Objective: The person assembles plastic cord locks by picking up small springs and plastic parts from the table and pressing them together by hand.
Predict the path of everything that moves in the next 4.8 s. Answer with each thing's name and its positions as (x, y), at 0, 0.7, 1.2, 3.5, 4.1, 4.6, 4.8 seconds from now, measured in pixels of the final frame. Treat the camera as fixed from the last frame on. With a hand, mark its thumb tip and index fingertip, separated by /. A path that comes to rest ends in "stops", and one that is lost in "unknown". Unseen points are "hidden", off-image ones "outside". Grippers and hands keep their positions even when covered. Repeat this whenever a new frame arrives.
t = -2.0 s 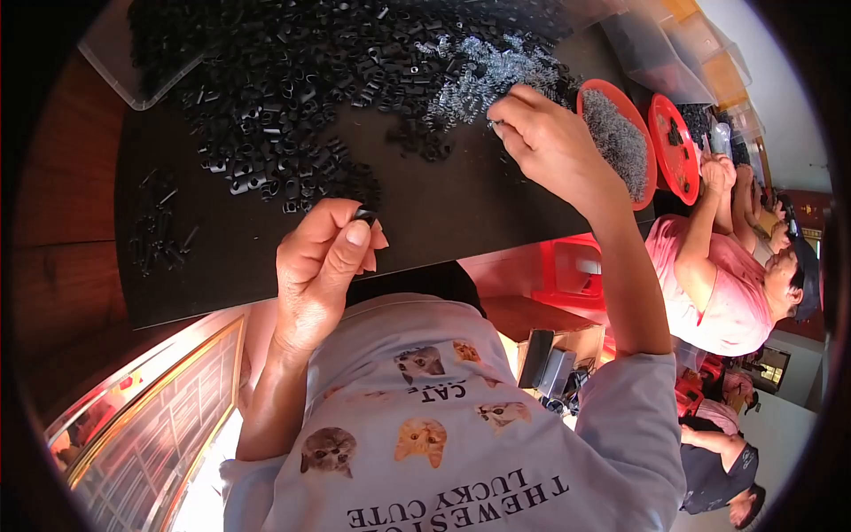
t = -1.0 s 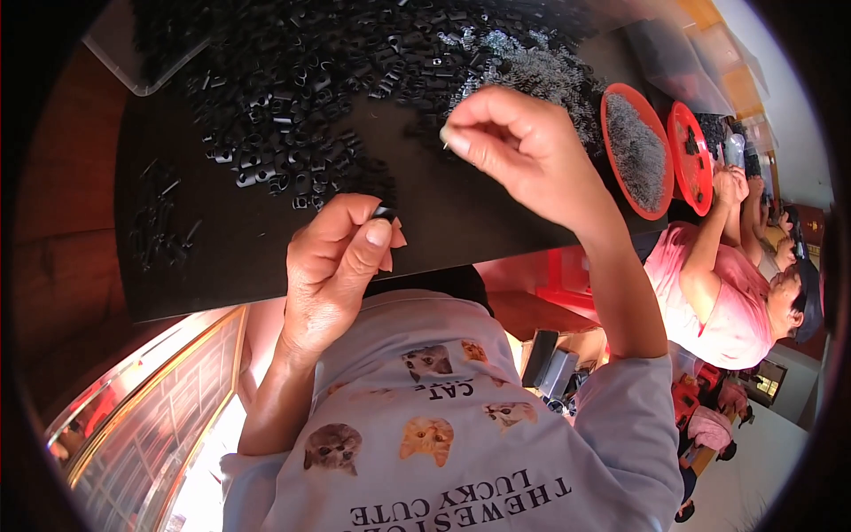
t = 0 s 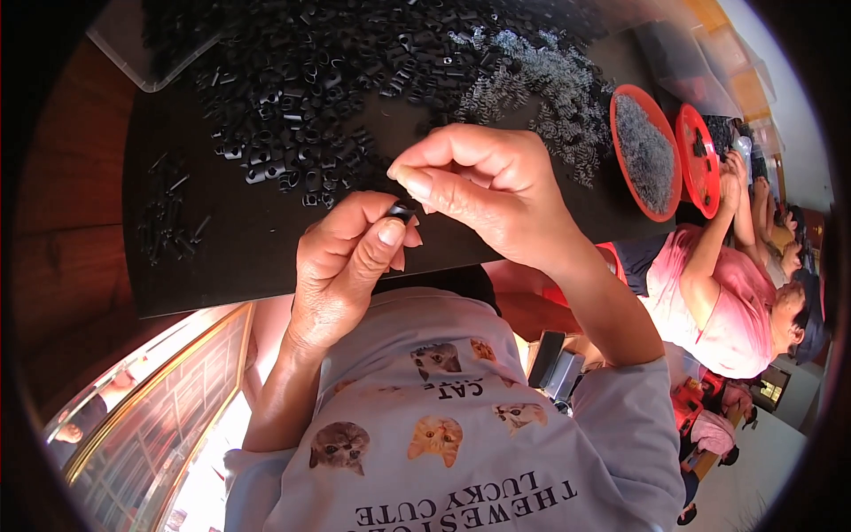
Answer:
black plastic cord lock plunger: hidden hidden hidden hidden (419, 178) (403, 207) (404, 209)
right hand: (409, 178)/(400, 181) (434, 210)/(409, 181) (453, 221)/(437, 195) (477, 150)/(468, 137) (437, 176)/(433, 163) (418, 201)/(415, 200) (419, 203)/(421, 206)

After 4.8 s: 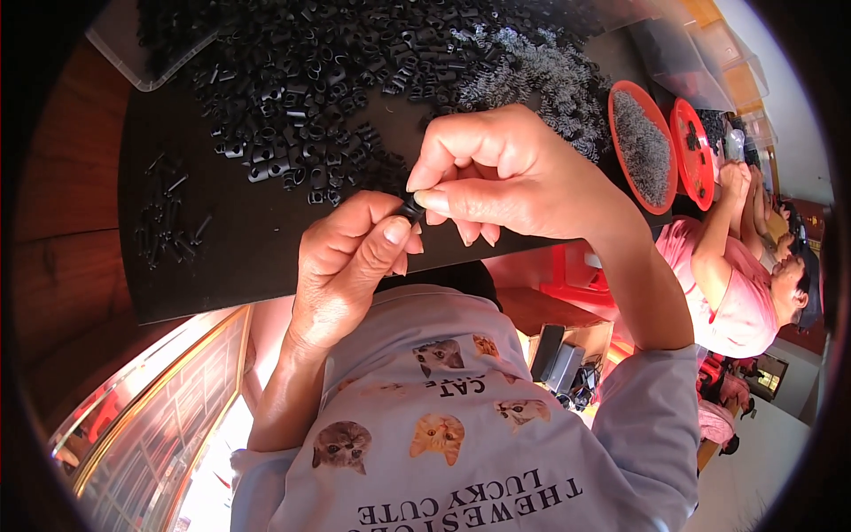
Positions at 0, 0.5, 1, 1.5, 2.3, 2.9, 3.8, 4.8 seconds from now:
black plastic cord lock body: (406, 214) (405, 210) (390, 207) (394, 204) (400, 201) (392, 194) (406, 205) (392, 210)
black plastic cord lock plunger: (414, 203) (411, 202) hidden hidden (406, 195) (397, 188) (407, 194) hidden
left hand: (401, 220)/(414, 228) (401, 214)/(412, 219) (386, 207)/(401, 208) (384, 206)/(402, 208) (391, 206)/(406, 211) (383, 200)/(402, 205) (357, 199)/(397, 210) (378, 208)/(400, 237)
right hand: (429, 197)/(430, 201) (428, 198)/(435, 203) (420, 195)/(422, 198) (402, 188)/(408, 185) (421, 189)/(424, 191) (404, 186)/(418, 193) (413, 221)/(423, 184) (404, 235)/(415, 191)

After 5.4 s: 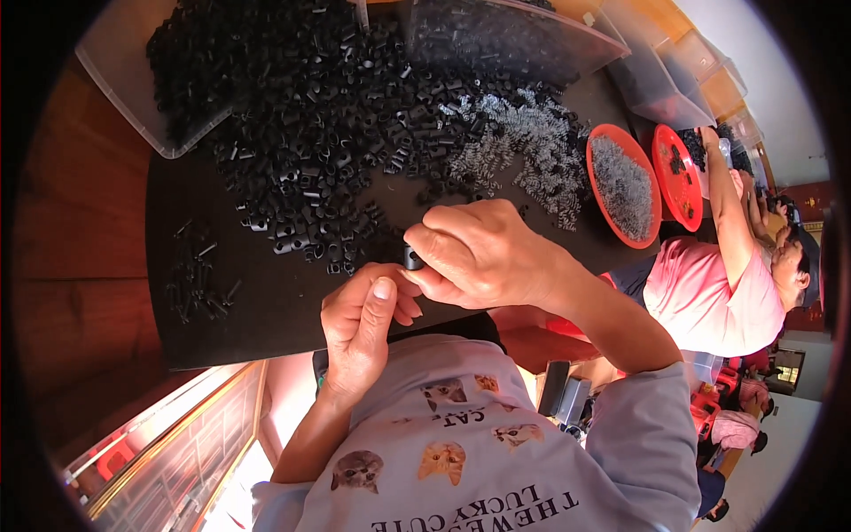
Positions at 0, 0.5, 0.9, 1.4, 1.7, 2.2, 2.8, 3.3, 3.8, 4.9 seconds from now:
black plastic cord lock body: (412, 258) outside hidden hidden hidden hidden hidden hidden hidden hidden
black plastic cord lock body: hidden hidden hidden hidden hidden hidden hidden hidden (392, 270) (409, 288)
left hand: (385, 279)/(413, 280) (402, 285)/(420, 285) (416, 285)/(424, 285) (421, 286)/(429, 286) (420, 286)/(428, 286) (421, 284)/(428, 281) (403, 271)/(419, 277) (376, 271)/(407, 283) (384, 276)/(402, 273) (407, 295)/(412, 297)
right hand: (416, 269)/(422, 240) outside (445, 154)/(436, 145) (423, 166)/(389, 153) (378, 163)/(351, 154) (406, 159)/(398, 156) (408, 192)/(400, 175) (409, 281)/(399, 262) (482, 207)/(473, 184) (504, 169)/(482, 159)

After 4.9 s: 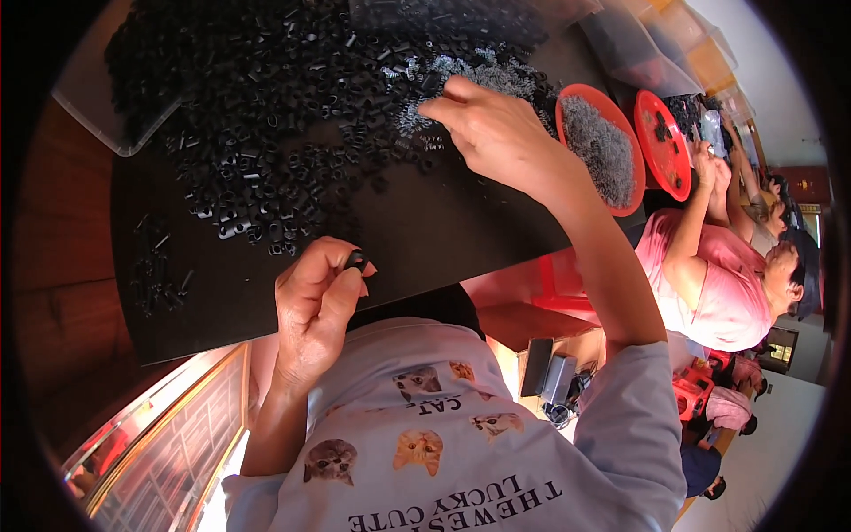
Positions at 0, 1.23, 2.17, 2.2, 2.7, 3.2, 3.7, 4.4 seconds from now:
small metal spring: hidden hidden (461, 150) (456, 151) (364, 248) (360, 250) (356, 252) (351, 247)
right hand: (464, 128)/(439, 119) (477, 143)/(466, 134) (473, 156)/(461, 146) (468, 161)/(455, 150) (359, 230)/(371, 238) (356, 234)/(361, 237) (378, 258)/(365, 247) (367, 238)/(364, 232)

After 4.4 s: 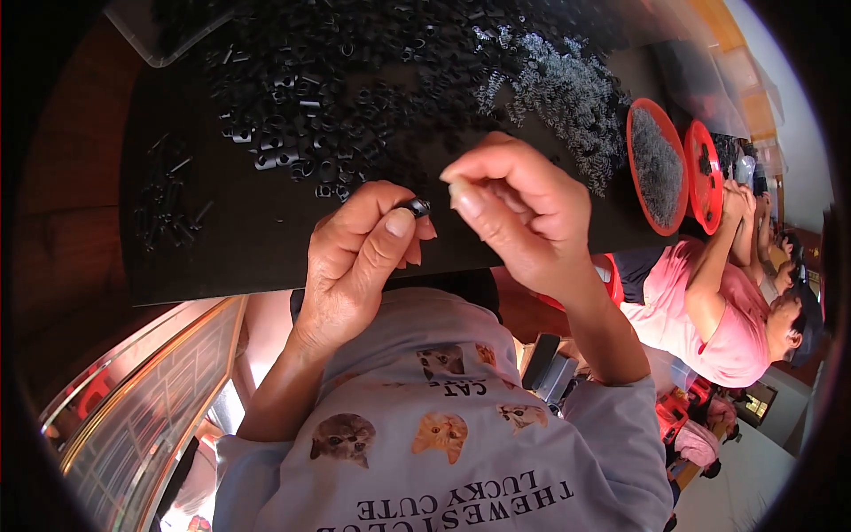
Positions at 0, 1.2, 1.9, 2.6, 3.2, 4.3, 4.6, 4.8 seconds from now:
black plastic cord lock body: (415, 207) (421, 208) (418, 201) (395, 186) (412, 205) (402, 197) stops
black plastic cord lock plunger: hidden hidden hidden (417, 167) (420, 194) (408, 186) stops
left hand: (404, 210)/(425, 213) (411, 209)/(421, 224) (410, 203)/(422, 215) (374, 186)/(406, 204) (397, 208)/(422, 218) (392, 203)/(417, 217) (398, 207)/(418, 211) (399, 203)/(418, 213)
right hand: (448, 199)/(447, 192) (400, 79)/(403, 73) (401, 79)/(414, 71) (435, 163)/(434, 160) (440, 191)/(445, 195) (427, 178)/(427, 184) (435, 181)/(431, 187) (434, 180)/(433, 183)

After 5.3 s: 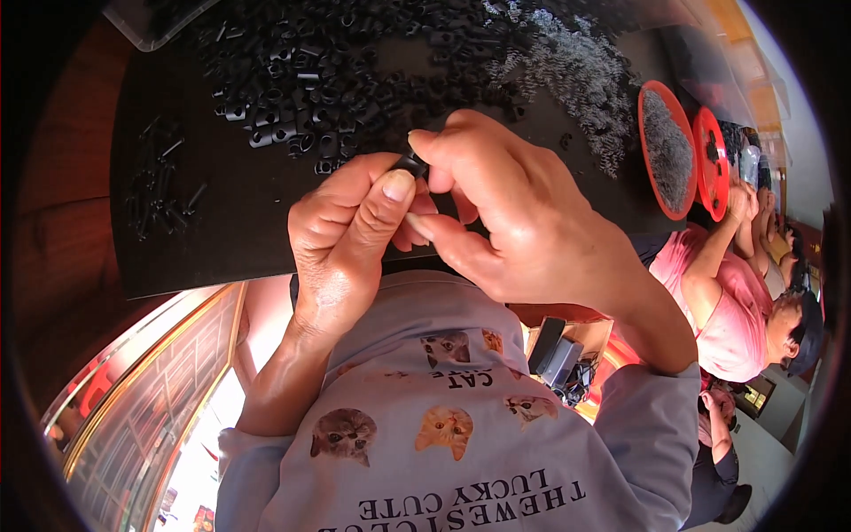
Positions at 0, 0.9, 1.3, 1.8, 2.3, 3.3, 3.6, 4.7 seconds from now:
black plastic cord lock body: (410, 166) (420, 176) (425, 181) (431, 180) (445, 178) (423, 204) (428, 199) outside
black plastic cord lock plunger: (416, 160) (425, 169) (429, 172) (436, 174) (446, 166) (437, 186) (434, 194) hidden
left hand: (399, 174)/(425, 181) (420, 184)/(433, 202) (422, 190)/(433, 200) (432, 198)/(431, 222) (378, 179)/(421, 184) (419, 217)/(414, 231) (427, 217)/(432, 227) (420, 197)/(429, 233)
right hand: (424, 208)/(414, 149) (419, 196)/(429, 173) (446, 186)/(446, 150) (429, 206)/(461, 173) (434, 213)/(460, 169) (425, 195)/(465, 205) (437, 225)/(471, 196) outside

